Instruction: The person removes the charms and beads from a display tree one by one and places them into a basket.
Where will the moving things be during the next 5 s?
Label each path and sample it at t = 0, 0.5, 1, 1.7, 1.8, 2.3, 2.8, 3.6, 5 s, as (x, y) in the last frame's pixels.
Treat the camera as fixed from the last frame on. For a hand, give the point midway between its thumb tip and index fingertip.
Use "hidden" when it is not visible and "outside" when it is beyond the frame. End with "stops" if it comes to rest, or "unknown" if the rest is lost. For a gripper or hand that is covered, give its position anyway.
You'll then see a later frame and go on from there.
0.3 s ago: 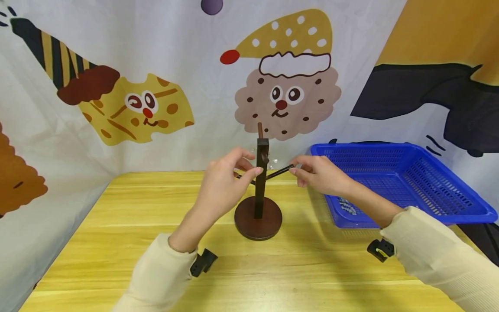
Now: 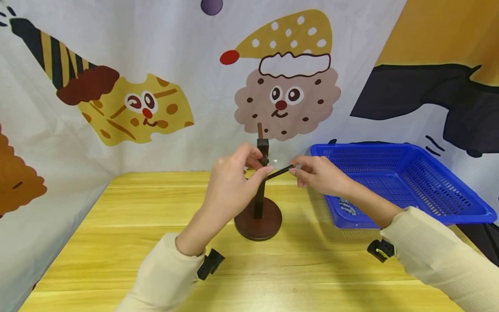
left hand: (268, 164) (271, 162) (266, 163) (245, 154) (243, 152) (237, 145) (236, 140) stops
right hand: (291, 172) (291, 172) (293, 177) (290, 190) (289, 191) (283, 196) (277, 200) (281, 187) (274, 176)

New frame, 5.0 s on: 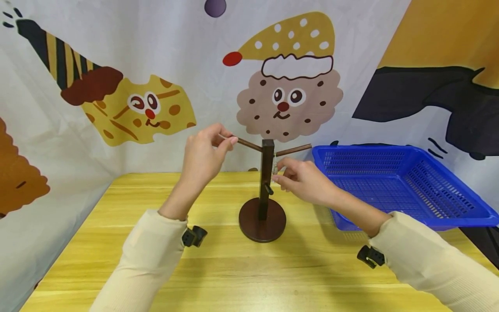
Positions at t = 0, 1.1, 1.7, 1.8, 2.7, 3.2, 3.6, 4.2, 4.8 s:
clear bead bracelet: (275, 170) (281, 171) (290, 170) (292, 169) (307, 166) (313, 163) (318, 167) (333, 176) (355, 185)
right hand: (276, 177) (285, 180) (298, 178) (300, 178) (316, 174) (322, 173) (328, 170) (345, 172) (369, 184)

